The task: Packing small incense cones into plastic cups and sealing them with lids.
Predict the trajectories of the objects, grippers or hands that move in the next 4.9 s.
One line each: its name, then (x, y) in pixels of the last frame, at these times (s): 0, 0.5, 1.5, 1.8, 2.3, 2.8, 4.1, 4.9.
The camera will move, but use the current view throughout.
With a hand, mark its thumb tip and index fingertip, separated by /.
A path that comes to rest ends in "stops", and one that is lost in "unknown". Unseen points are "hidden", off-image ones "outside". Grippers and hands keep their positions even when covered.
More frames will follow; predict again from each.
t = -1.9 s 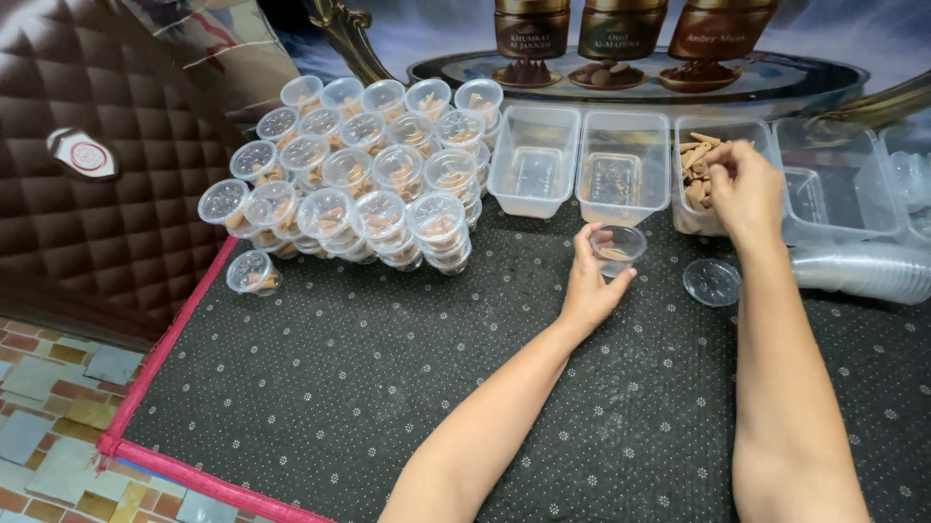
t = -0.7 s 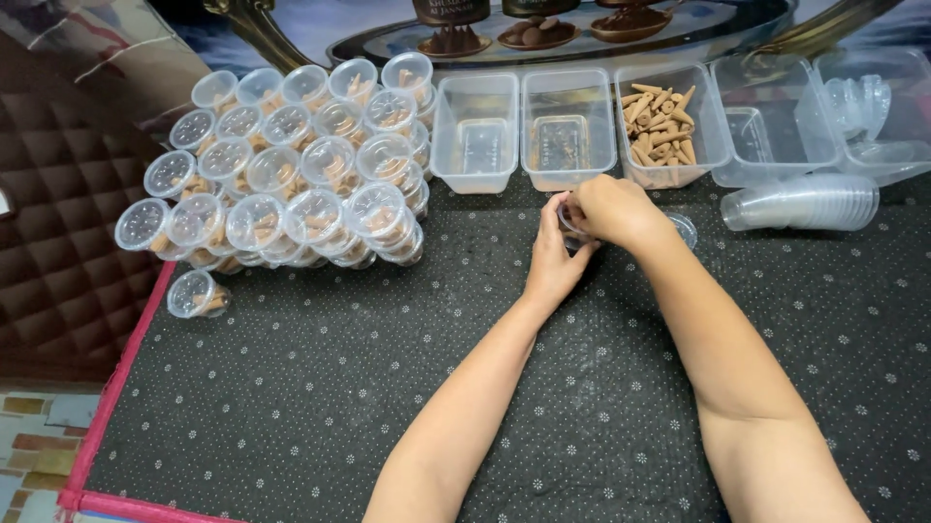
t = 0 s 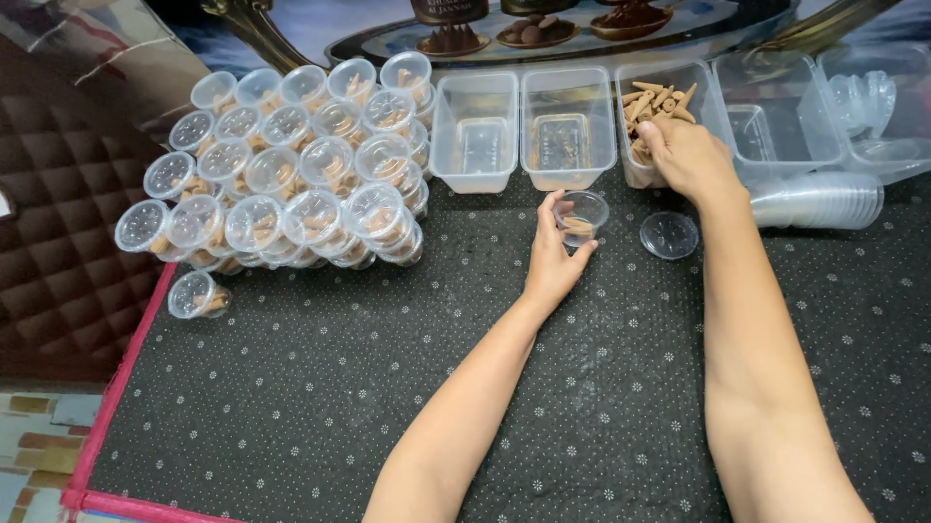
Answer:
right hand: (640, 125)/(643, 147) (635, 132)/(638, 164) (646, 141)/(651, 152) (642, 130)/(643, 151) (637, 130)/(642, 165) (635, 143)/(641, 158) (578, 222)/(579, 216) (638, 133)/(646, 161)

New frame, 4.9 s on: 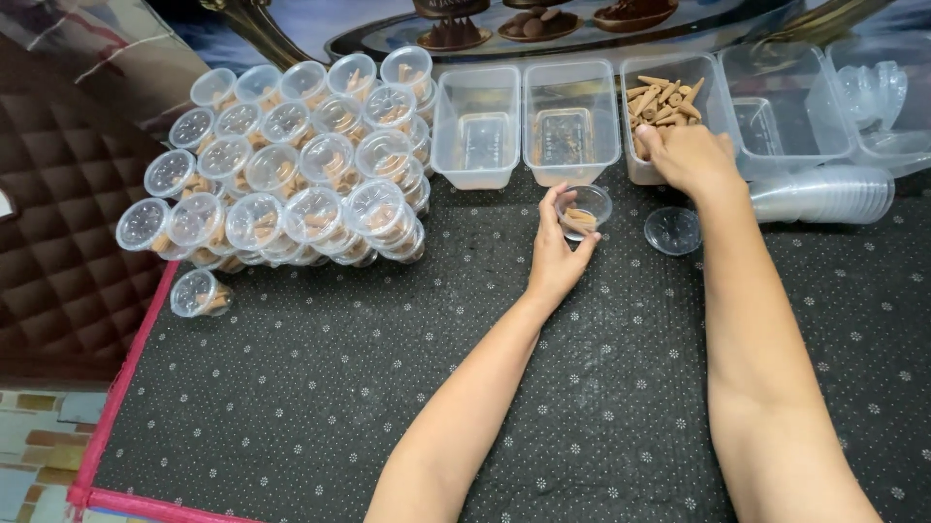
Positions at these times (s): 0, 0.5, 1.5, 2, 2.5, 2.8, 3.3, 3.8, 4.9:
clear plastic cup: (582, 211) (587, 213) (577, 210) (574, 211) (574, 211) (577, 211) (580, 249) (589, 286) (593, 284)
clear round plastic lid: (672, 230) (672, 230) (672, 230) (672, 230) (672, 230) (672, 230) (676, 246) (591, 329) (592, 305)
brown incense cone: hidden hidden hidden (572, 199) (577, 208) (579, 210) (583, 249) hidden hidden
left hand: (597, 236)/(563, 185) (594, 237)/(570, 186) (591, 234)/(557, 185) (593, 232)/(554, 185) (593, 233)/(556, 185) (597, 235)/(559, 186) (598, 274)/(560, 221) (605, 309)/(576, 255) (601, 303)/(583, 255)
right hand: (641, 127)/(650, 156) (640, 137)/(655, 164) (646, 136)/(650, 147) (586, 203)/(578, 195) (597, 197)/(593, 193) (656, 216)/(663, 205) (677, 234)/(684, 204) (597, 283)/(598, 250) (604, 269)/(595, 248)

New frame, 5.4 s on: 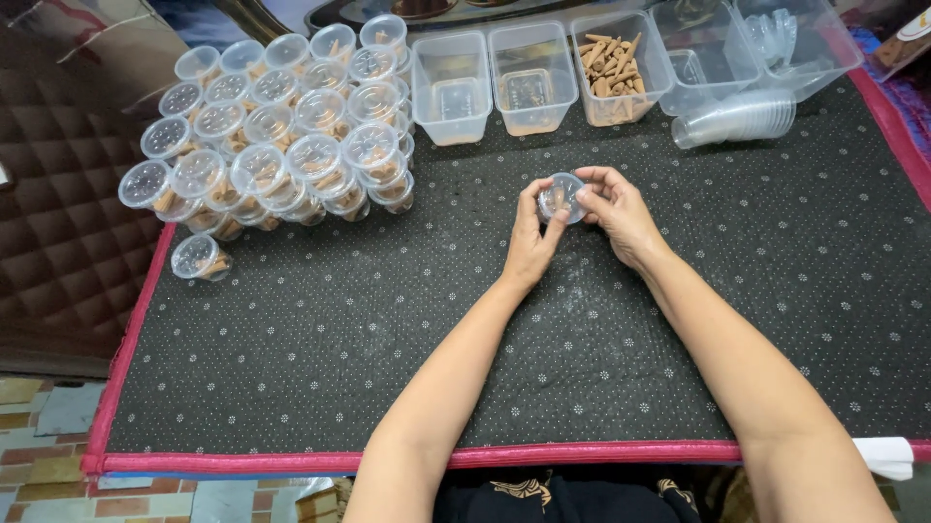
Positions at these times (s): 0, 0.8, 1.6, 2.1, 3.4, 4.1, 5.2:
clear plastic cup: (560, 202) (548, 213) (556, 213) (561, 203) (566, 228) (577, 220) (574, 230)
clear round plastic lid: (561, 198) (549, 210) (556, 210) (561, 199) (566, 228) (577, 219) (574, 229)
left hand: (567, 211)/(550, 179) (524, 196)/(537, 184) (539, 201)/(537, 192) (545, 204)/(534, 191) (555, 205)/(552, 193) (563, 213)/(554, 203) (563, 212)/(567, 200)
right hand: (576, 192)/(578, 170) (565, 202)/(554, 174) (575, 193)/(560, 180) (583, 188)/(579, 176) (570, 203)/(570, 199) (584, 194)/(582, 191) (578, 199)/(577, 198)

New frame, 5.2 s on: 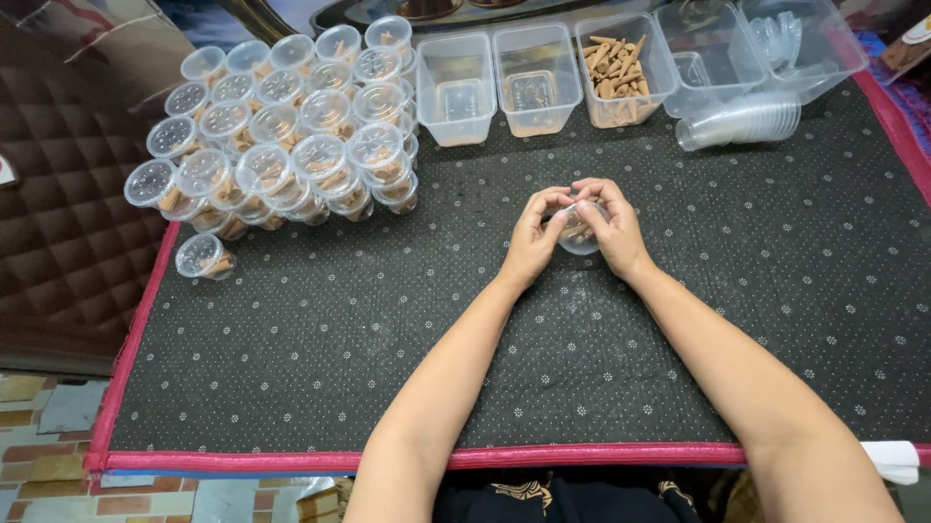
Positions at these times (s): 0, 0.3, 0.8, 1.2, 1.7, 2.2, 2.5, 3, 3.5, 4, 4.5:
clear plastic cup: (579, 230) (587, 219) (587, 222) (589, 220) (588, 221) (588, 223) (587, 226) (585, 223) (518, 218) (351, 240) (227, 261)
clear round plastic lid: (579, 228) (587, 217) (587, 220) (589, 218) (588, 219) (588, 221) (587, 224) (585, 221) (518, 212) (347, 233) (221, 256)
left hand: (568, 211)/(572, 200) (576, 220)/(565, 200) (577, 220)/(568, 203) (582, 226)/(562, 201) (581, 224)/(568, 199) (577, 218)/(566, 202) (578, 219)/(563, 196) (578, 221)/(563, 198) (502, 216)/(485, 206) (331, 253)/(322, 253) (215, 283)/(216, 283)
right hand: (583, 199)/(582, 198) (591, 190)/(590, 190) (587, 194)/(587, 192) (589, 193)/(586, 190) (593, 190)/(588, 191) (587, 194)/(584, 193) (584, 200)/(581, 196) (588, 194)/(584, 192) (537, 231)/(542, 211) (376, 265)/(372, 239) (267, 275)/(248, 248)

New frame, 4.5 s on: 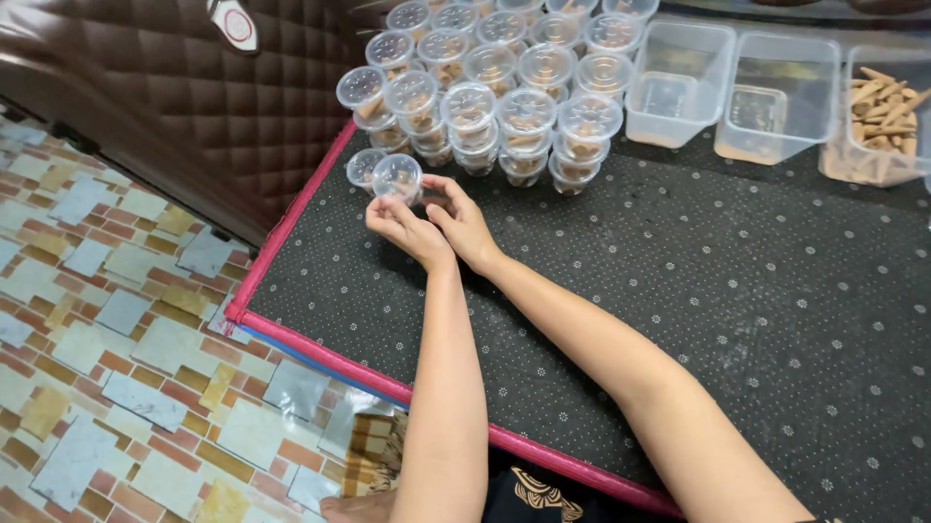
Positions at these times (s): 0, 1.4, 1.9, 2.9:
clear plastic cup: (399, 182) (358, 172) (345, 157) (351, 160)
clear round plastic lid: (396, 176) (357, 168) (342, 151) (346, 153)
left hand: (384, 199)/(381, 199) (338, 201)/(332, 179) (326, 181)/(326, 157) (337, 183)/(330, 163)
right hand: (428, 208)/(420, 176) (388, 208)/(381, 180) (380, 201)/(363, 164) (389, 205)/(376, 167)

